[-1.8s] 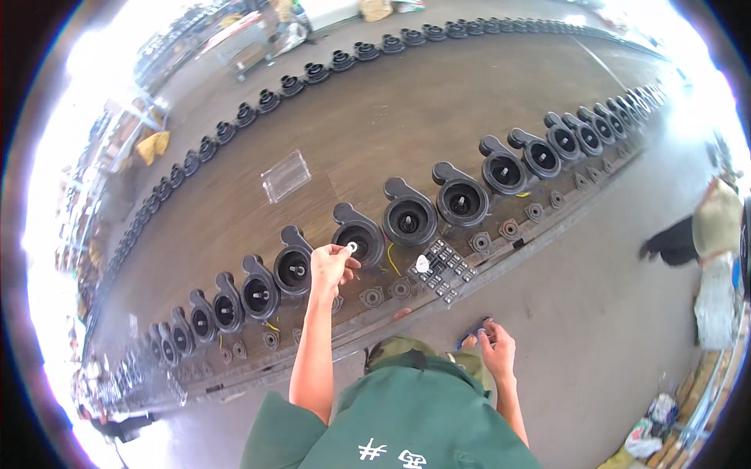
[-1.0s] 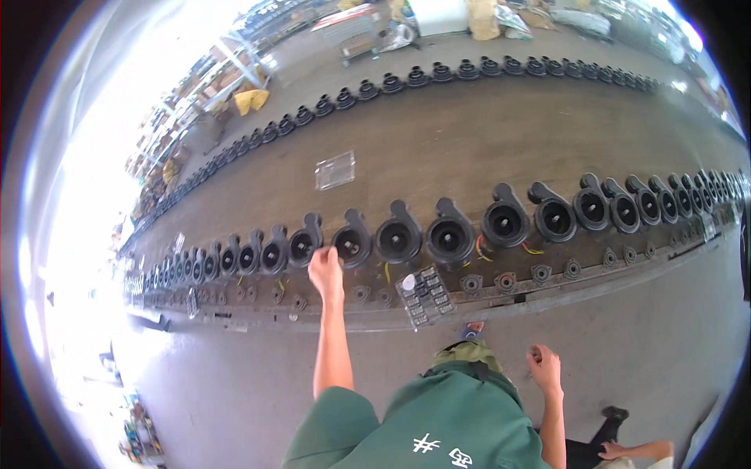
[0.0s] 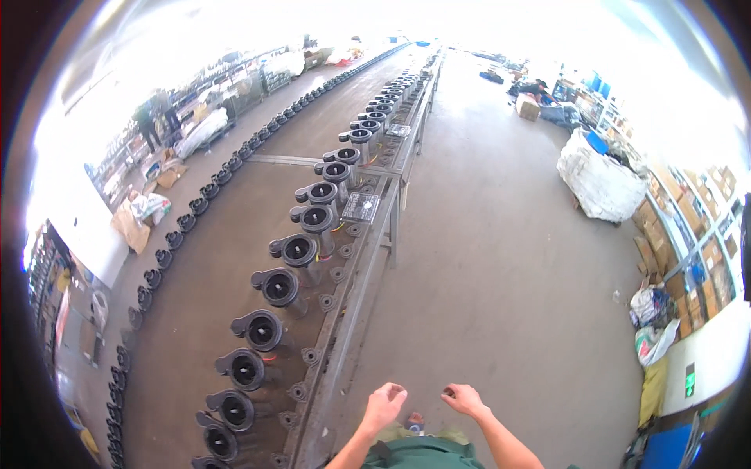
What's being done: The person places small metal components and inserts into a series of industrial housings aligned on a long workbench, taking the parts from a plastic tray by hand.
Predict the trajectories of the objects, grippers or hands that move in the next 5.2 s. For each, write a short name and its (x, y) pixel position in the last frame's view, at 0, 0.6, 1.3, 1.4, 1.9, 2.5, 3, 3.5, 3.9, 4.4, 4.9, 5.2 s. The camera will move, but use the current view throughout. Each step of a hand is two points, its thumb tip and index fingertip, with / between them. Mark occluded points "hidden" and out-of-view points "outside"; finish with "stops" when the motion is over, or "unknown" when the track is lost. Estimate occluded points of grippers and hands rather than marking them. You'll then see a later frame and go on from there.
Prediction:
plastic tray of metal rings: (360, 208) (359, 207) (375, 209) (375, 233) (340, 306) (328, 315) (329, 314) (326, 318) (326, 319) (325, 313) (322, 317) (321, 318)
clear plastic tray lid: (360, 206) (359, 206) (374, 208) (375, 232) (340, 305) (327, 313) (329, 311) (325, 317) (326, 317) (325, 312) (321, 316) (321, 317)
left hand: (403, 393)/(400, 391) (381, 220)/(372, 227) (374, 221)/(363, 228) (372, 253)/(361, 260) (327, 328)/(328, 327) (345, 339)/(338, 336) (341, 333)/(335, 329) (345, 339)/(336, 329) (346, 337)/(340, 328) (344, 330)/(337, 322) (340, 335)/(333, 327) (342, 332)/(336, 329)
right hand: (442, 396)/(445, 391) (386, 212)/(390, 208) (389, 198)/(386, 205) (387, 223)/(381, 231) (345, 302)/(348, 306) (341, 330)/(350, 332) (340, 330)/(352, 331) (339, 332)/(345, 334) (343, 333)/(350, 335) (340, 327)/(347, 330) stops

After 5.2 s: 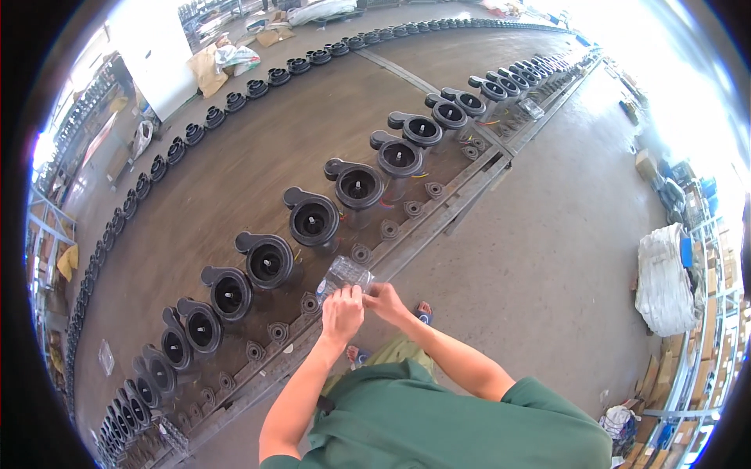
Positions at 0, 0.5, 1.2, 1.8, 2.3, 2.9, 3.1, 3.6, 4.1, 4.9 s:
plastic tray of metal rings: (345, 281) (350, 285) (343, 279) (355, 274) (356, 268) (352, 275) stops
clear plastic tray lid: (345, 280) (352, 284) (345, 277) (360, 268) (361, 261) (359, 269) (358, 271) (352, 272) stops
left hand: (359, 302)/(356, 295) (367, 310)/(364, 308) (363, 305)/(362, 299) (384, 296)/(379, 294) (386, 279)/(381, 272) (382, 288)/(375, 270) (367, 286)/(354, 266) (357, 291)/(354, 291) (339, 298)/(336, 296) (342, 291)/(335, 290)
right hand: (359, 295)/(364, 299) (371, 304)/(373, 305) (378, 318)/(369, 305) (377, 310)/(369, 294) (364, 284)/(356, 266) (350, 284)/(337, 269) (345, 290)/(331, 271) (342, 297)/(329, 274) stops

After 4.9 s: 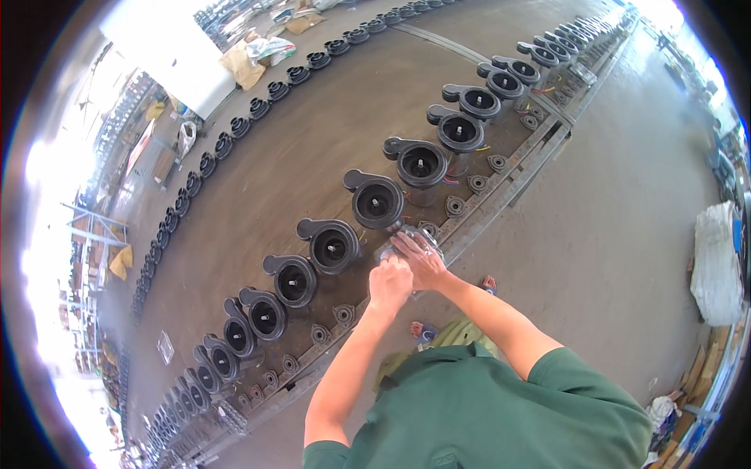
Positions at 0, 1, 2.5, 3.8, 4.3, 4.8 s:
clear plastic tray lid: (410, 247) (348, 256) (265, 228) stops
left hand: (406, 271)/(399, 270) (334, 282)/(334, 298) (413, 278)/(401, 274) (393, 277)/(400, 286) (391, 296)/(403, 293) (401, 294)/(410, 290)
right hand: (401, 278)/(390, 252) (396, 279)/(390, 253) (419, 272)/(424, 261) (431, 280)/(440, 270) (429, 275)/(440, 273) (434, 274)/(439, 268)

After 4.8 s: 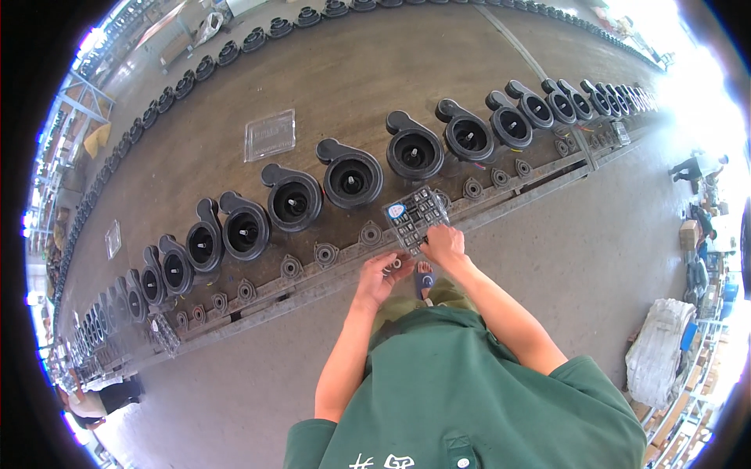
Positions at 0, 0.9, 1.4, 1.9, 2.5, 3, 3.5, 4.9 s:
handful of metal rings: (391, 269) (402, 259) (403, 251) (416, 249) (394, 252) (387, 241) (379, 248) (305, 253)
small metal ring: hidden hidden hidden hidden (416, 176) (406, 154) hidden hidden
left hand: (392, 254)/(402, 253) (404, 247)/(409, 251) (403, 237)/(411, 240) (413, 232)/(423, 236) (387, 230)/(404, 231) (373, 221)/(395, 221) (362, 229)/(386, 230) (287, 226)/(312, 234)
right hand: (427, 245)/(433, 241) (432, 238)/(431, 238) (426, 231)/(428, 230) (424, 250)/(430, 235) (414, 188)/(417, 171) (408, 152)/(412, 144) (405, 166)/(410, 154) (303, 227)/(305, 216)

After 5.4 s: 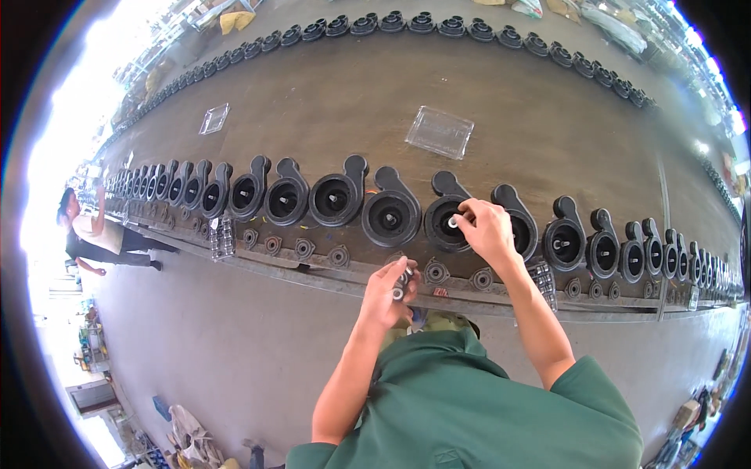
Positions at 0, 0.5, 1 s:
small metal ring: hidden (402, 207) (392, 220)
left hand: (403, 259)/(414, 263) (405, 205)/(400, 208) (389, 203)/(387, 215)
right hand: (456, 217)/(461, 212) (435, 216)/(441, 213) (419, 260)/(426, 257)

